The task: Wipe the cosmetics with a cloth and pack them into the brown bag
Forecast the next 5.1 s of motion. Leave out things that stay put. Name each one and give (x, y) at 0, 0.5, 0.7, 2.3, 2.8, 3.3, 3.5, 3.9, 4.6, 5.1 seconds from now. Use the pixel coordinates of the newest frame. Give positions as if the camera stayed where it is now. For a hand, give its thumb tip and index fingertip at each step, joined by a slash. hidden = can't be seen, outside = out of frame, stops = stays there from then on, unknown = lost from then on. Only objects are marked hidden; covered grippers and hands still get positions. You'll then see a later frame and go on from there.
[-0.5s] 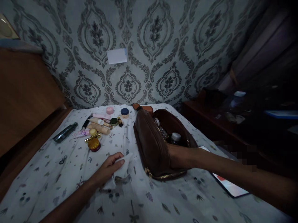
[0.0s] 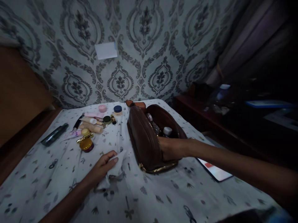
white wiping cloth: (115, 168) (116, 168) (116, 167) (116, 167) (116, 167) (115, 164) (114, 165) (99, 165) (102, 160) (102, 161)
left hand: (120, 158)/(117, 163) (122, 157)/(119, 160) (122, 157)/(119, 158) (121, 156)/(119, 157) (121, 156)/(118, 159) (118, 155)/(118, 152) (117, 154)/(117, 151) (100, 153)/(101, 148) (93, 125)/(99, 122) (122, 109)/(121, 106)

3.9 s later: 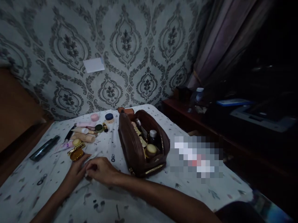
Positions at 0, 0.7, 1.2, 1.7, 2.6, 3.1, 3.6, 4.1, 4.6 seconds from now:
white wiping cloth: (89, 175) (92, 170) (92, 171) (94, 165) (89, 165) (99, 159) (93, 167) (86, 176) (88, 167)
cream jar with navy blue lid: (109, 118) (109, 118) (110, 117) (106, 124) (103, 158) (106, 167) (100, 165) (96, 162) (100, 159)
left hand: (90, 162)/(92, 157) (83, 135)/(88, 131) (113, 117)/(111, 114) (111, 124)/(108, 120) (85, 157)/(90, 147) (96, 168)/(104, 160) (97, 164)/(100, 152) (90, 158)/(94, 155) (92, 160)/(92, 158)
right hand: (88, 172)/(84, 173) (95, 167)/(90, 168) (95, 168)/(89, 168) (95, 164)/(93, 159) (92, 169)/(100, 157) (96, 172)/(98, 161) (95, 174)/(96, 158) (90, 176)/(96, 158) (93, 170)/(100, 157)

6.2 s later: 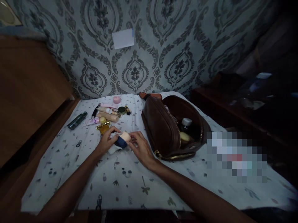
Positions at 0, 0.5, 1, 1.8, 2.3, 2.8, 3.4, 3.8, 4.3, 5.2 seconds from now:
white wiping cloth: (116, 136) (118, 145) (118, 143) (115, 147) (119, 142) (121, 154) hidden hidden hidden (118, 144)
cream jar with navy blue lid: (123, 140) (127, 140) (126, 144) (125, 138) (129, 141) (122, 141) (125, 145) (125, 150) (126, 144) (126, 143)
left hand: (118, 134)/(120, 133) (120, 134)/(122, 140) (123, 137)/(126, 138) (120, 132)/(119, 139) (123, 141)/(127, 132) (123, 137)/(124, 133) (128, 146)/(129, 139) (127, 146)/(129, 146) (130, 147)/(133, 137) (128, 148)/(130, 136)
right hand: (128, 142)/(126, 136) (123, 148)/(126, 131) (124, 151)/(124, 131) (124, 145)/(129, 132) (125, 146)/(128, 130) (120, 153)/(127, 128) (122, 153)/(124, 142) (121, 157)/(121, 147) (122, 151)/(122, 138) (124, 150)/(127, 140)

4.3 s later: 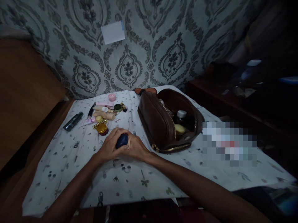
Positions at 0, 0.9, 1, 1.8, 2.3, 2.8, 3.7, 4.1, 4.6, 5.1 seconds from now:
white wiping cloth: hidden (115, 142) (115, 142) (115, 140) (114, 136) (122, 141) (114, 132) (114, 142) (117, 143) (114, 142)
cream jar with navy blue lid: (123, 141) (123, 140) (123, 139) (124, 138) (126, 136) (126, 143) (123, 135) (123, 132) (123, 133) (123, 130)
left hand: (128, 144)/(129, 134) (126, 145)/(127, 132) (126, 144)/(125, 133) (122, 150)/(123, 129) (111, 135)/(115, 134) (128, 143)/(130, 136) (121, 134)/(120, 127) (121, 137)/(119, 127) (118, 132)/(119, 128) (109, 127)/(113, 124)
right hand: (120, 148)/(120, 136) (122, 147)/(124, 137) (121, 147)/(124, 137) (123, 146)/(126, 137) (122, 144)/(127, 135) (122, 149)/(122, 138) (123, 136)/(124, 132) (123, 138)/(125, 127) (122, 140)/(125, 127) (127, 132)/(125, 123)

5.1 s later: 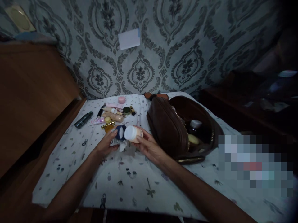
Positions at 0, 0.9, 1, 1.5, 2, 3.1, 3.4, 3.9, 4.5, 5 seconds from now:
white wiping cloth: (121, 145) (121, 150) (121, 150) (117, 137) (126, 150) (127, 151) (126, 150) (127, 151) (127, 152) (125, 155)
cream jar with navy blue lid: (132, 134) (129, 138) (129, 139) (132, 136) (132, 138) (131, 139) (131, 139) (132, 139) (132, 139) (129, 142)
left hand: (118, 129)/(121, 127) (126, 137)/(127, 133) (126, 136)/(127, 133) (121, 131)/(125, 129) (130, 146)/(131, 128) (129, 147)/(130, 129) (126, 137)/(128, 130) (129, 143)/(130, 131) (130, 144)/(130, 132) (126, 136)/(129, 131)
right hand: (136, 137)/(134, 127) (130, 146)/(130, 133) (130, 146)/(130, 134) (130, 143)/(134, 130) (132, 139)/(132, 135) (132, 138)/(132, 136) (131, 139)/(132, 135) (131, 139)/(132, 137) (133, 137)/(134, 140) (124, 153)/(129, 143)

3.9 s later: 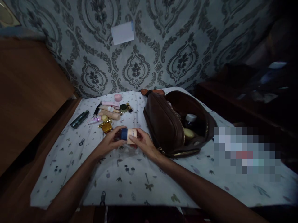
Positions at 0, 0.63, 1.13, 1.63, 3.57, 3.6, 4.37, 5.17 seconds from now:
white wiping cloth: (124, 148) (125, 149) (123, 153) hidden (141, 143) (140, 143) (132, 132) (120, 140)
cream jar with navy blue lid: (129, 136) (129, 136) (126, 139) (125, 140) (161, 97) (161, 96) (164, 99) (164, 99)
left hand: (126, 140)/(127, 128) (127, 141)/(127, 129) (123, 133)/(126, 128) unknown
right hand: (128, 136)/(130, 133) (130, 134)/(131, 136) (121, 150)/(127, 140) (123, 151)/(126, 133) (166, 98)/(163, 97) (166, 97)/(164, 96) (133, 131)/(128, 128) (123, 140)/(119, 137)

